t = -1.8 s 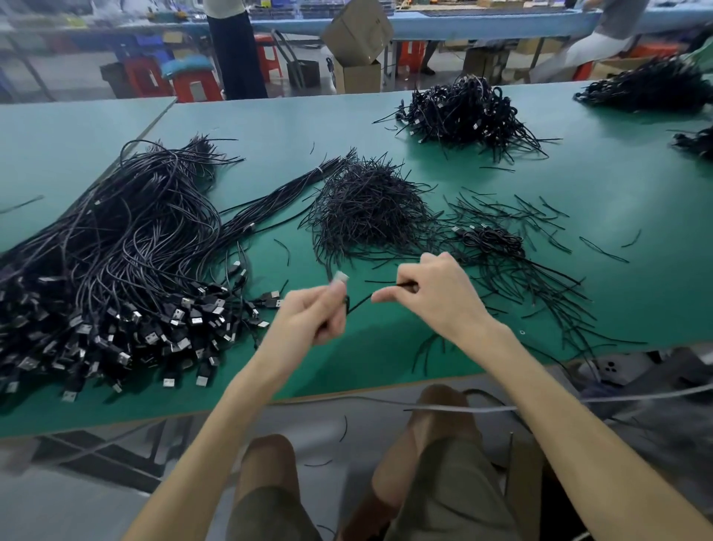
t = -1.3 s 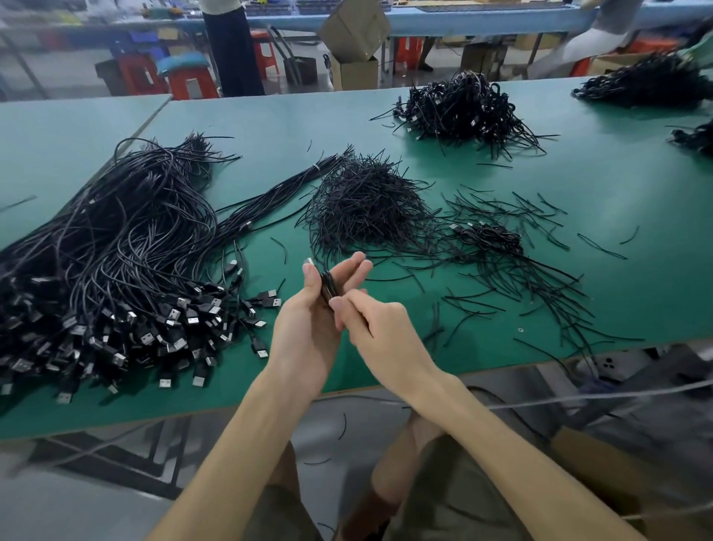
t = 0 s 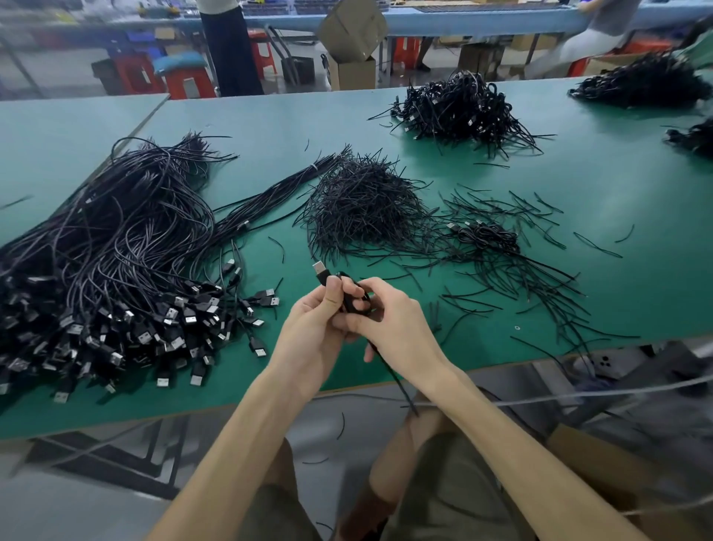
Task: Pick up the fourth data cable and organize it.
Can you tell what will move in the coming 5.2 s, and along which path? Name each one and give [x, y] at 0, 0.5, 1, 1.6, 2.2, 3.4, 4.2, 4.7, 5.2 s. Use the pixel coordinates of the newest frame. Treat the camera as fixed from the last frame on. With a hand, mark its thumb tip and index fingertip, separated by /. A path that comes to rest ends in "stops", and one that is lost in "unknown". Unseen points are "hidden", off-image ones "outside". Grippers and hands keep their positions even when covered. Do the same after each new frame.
black USB data cable: [345, 297] [355, 304] [357, 304] [365, 318] [341, 277] [359, 284] [351, 298] [346, 296] [358, 298]
black twist tie: hidden hidden hidden hidden hidden [366, 296] [348, 307] [343, 305] [363, 300]
left hand: [338, 277]/[360, 295] [344, 291]/[356, 311] [346, 305]/[346, 305] [362, 322]/[347, 337] [333, 279]/[335, 305] [347, 285]/[342, 317] [338, 282]/[342, 325] [333, 282]/[322, 321] [337, 288]/[355, 272]
right hand: [336, 316]/[345, 298] [347, 316]/[357, 310] [364, 319]/[361, 307] [373, 317]/[370, 318] [420, 323]/[446, 322] [357, 295]/[374, 294] [341, 316]/[338, 296] [347, 306]/[350, 313] [376, 295]/[377, 302]

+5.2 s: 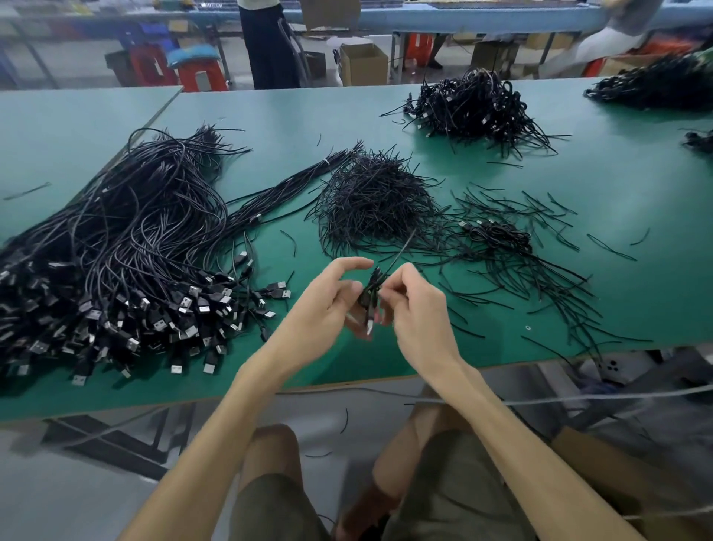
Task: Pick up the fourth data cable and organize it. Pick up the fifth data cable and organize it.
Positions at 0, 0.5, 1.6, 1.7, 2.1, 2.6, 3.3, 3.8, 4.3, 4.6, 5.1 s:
black USB data cable: [372, 294] [387, 292] [377, 292] [375, 288] [371, 297] [389, 301] [388, 274] [399, 286] [489, 219] [483, 230] [490, 240]
left hand: [351, 283]/[370, 268] [387, 300]/[393, 260] [366, 303]/[390, 282] [375, 300]/[374, 293] [368, 264]/[360, 289] [365, 289]/[398, 284] [390, 270]/[365, 303] [391, 292]/[392, 295] [284, 288]/[283, 271] [281, 290]/[276, 278] [286, 291]/[285, 285]
right hand: [390, 292]/[391, 300] [398, 300]/[395, 295] [393, 296]/[392, 303] [391, 299]/[390, 304] [390, 295]/[387, 303] [401, 306]/[399, 306] [399, 295]/[399, 304] [401, 283]/[396, 288] [494, 233]/[493, 217] [496, 247]/[502, 208] [405, 287]/[401, 265]

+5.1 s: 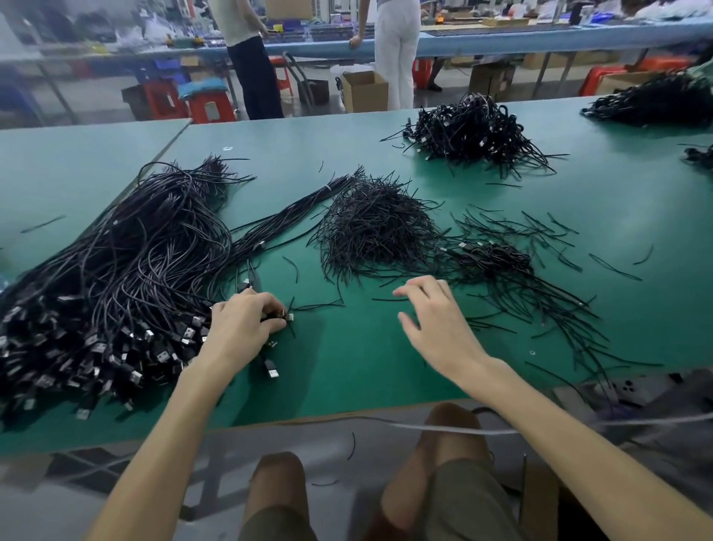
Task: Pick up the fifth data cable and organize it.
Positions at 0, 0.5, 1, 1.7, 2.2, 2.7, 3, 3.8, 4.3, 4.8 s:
black USB data cable: hidden [255, 252] [264, 257] [376, 309] [353, 273] [322, 262] [330, 284] [345, 305] [362, 295] [388, 313]
left hand: [285, 318]/[284, 312] [238, 274]/[242, 255] [255, 261]/[246, 261] [374, 310]/[373, 322] [292, 257]/[293, 275] [243, 214]/[258, 220] [252, 219]/[260, 234] [309, 213]/[319, 243] [350, 246]/[382, 283] [391, 320]/[375, 334]
right hand: [402, 312]/[397, 289] [382, 331]/[378, 320] [384, 329]/[380, 316] [376, 323]/[375, 301] [423, 289]/[412, 310] [399, 302]/[392, 310] [396, 309]/[398, 315] [364, 329]/[372, 330] [383, 304]/[388, 328] [399, 296]/[404, 325]

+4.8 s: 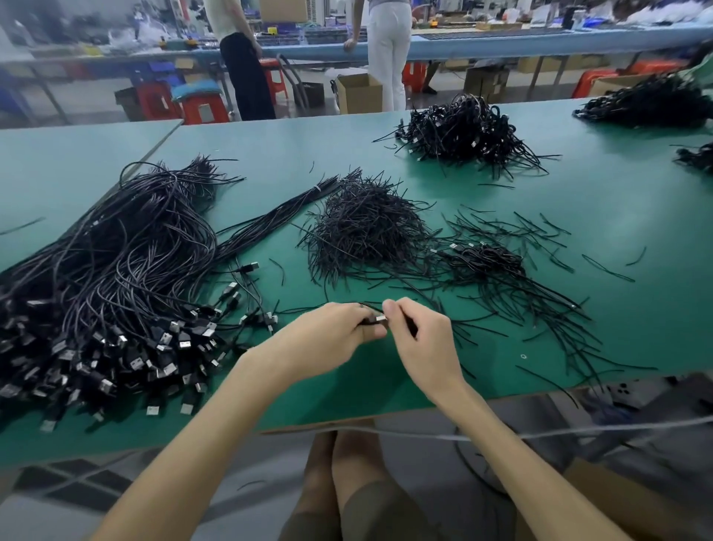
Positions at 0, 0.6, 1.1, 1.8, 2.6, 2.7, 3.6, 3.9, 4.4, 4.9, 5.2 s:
black USB data cable: [379, 319] [343, 325] [331, 301] [362, 324] [351, 302] [358, 299] [368, 317] [380, 315] [386, 314] stops
left hand: [381, 327]/[365, 341] [325, 254]/[328, 294] [339, 292]/[352, 286] [381, 338]/[357, 351] [338, 264]/[353, 262] [336, 265]/[339, 271] [376, 311]/[396, 313] [391, 314]/[400, 331] [392, 312]/[406, 322] stops
right hand: [389, 301]/[395, 331] [361, 325]/[381, 340] [368, 320]/[375, 330] [386, 321]/[384, 322] [376, 318]/[382, 308] [370, 322]/[377, 303] [359, 333]/[365, 301] [369, 331]/[377, 319] [373, 326]/[374, 311] [371, 326]/[378, 311] [374, 319]/[380, 298]

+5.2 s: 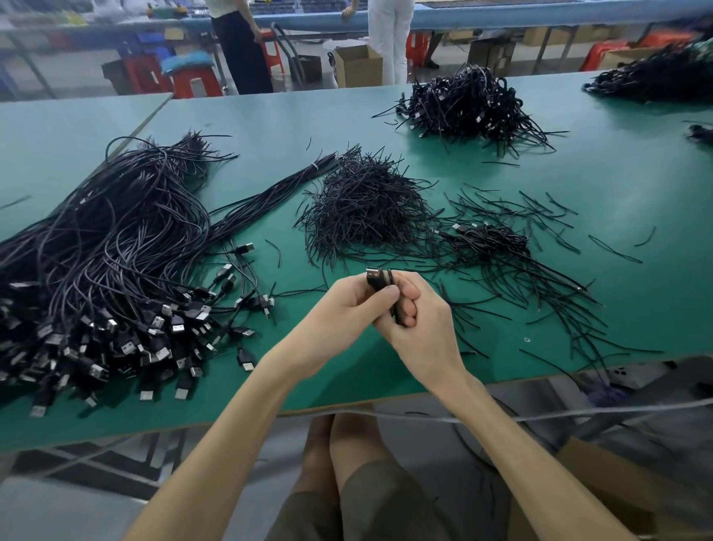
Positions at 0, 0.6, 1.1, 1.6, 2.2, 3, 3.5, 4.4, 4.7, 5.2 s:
black USB data cable: [388, 292] [379, 291] [369, 293] [352, 314] [331, 277] [334, 277] [371, 287] [372, 302] [368, 299] [363, 315]
black twist tie: hidden hidden hidden [401, 288] [387, 286] [369, 285] [371, 297] [370, 309] stops
left hand: [392, 290]/[411, 299] [376, 302]/[384, 297] [368, 305]/[372, 299] [357, 317]/[360, 316] [321, 275]/[323, 305] [325, 274]/[337, 304] [359, 285]/[363, 318] [357, 293]/[360, 330] [356, 290]/[359, 319] [324, 325]/[371, 292]
right hand: [374, 300]/[381, 278] [375, 311]/[381, 281] [363, 312]/[368, 286] [365, 320]/[367, 323] [382, 299]/[388, 273] [395, 289]/[389, 291] [370, 298]/[390, 294] [369, 315]/[376, 312] [371, 306]/[377, 312] [393, 309]/[390, 316]

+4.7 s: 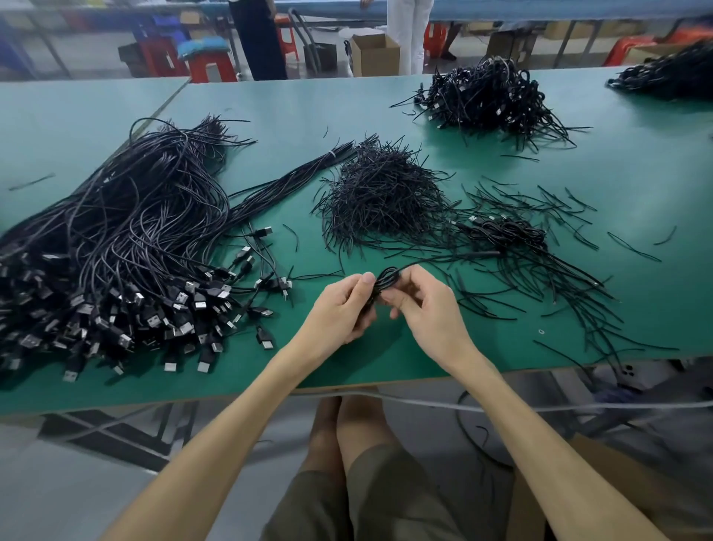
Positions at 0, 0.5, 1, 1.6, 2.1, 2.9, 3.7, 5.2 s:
black USB data cable: [382, 283] [377, 298] [390, 293] [389, 297] [398, 298] [420, 266] [400, 277] [410, 277]
left hand: [372, 273]/[373, 302] [339, 306]/[386, 276] [326, 308]/[399, 259] [378, 313]/[389, 249] [399, 303]/[410, 256] [421, 259]/[395, 271] [373, 288]/[415, 259] [397, 280]/[381, 283]
right hand: [385, 291]/[391, 296] [406, 294]/[404, 300] [420, 299]/[407, 293] [407, 291]/[407, 295] [417, 296]/[416, 298] [432, 288]/[425, 291] [417, 282]/[416, 288] [425, 290]/[410, 283]

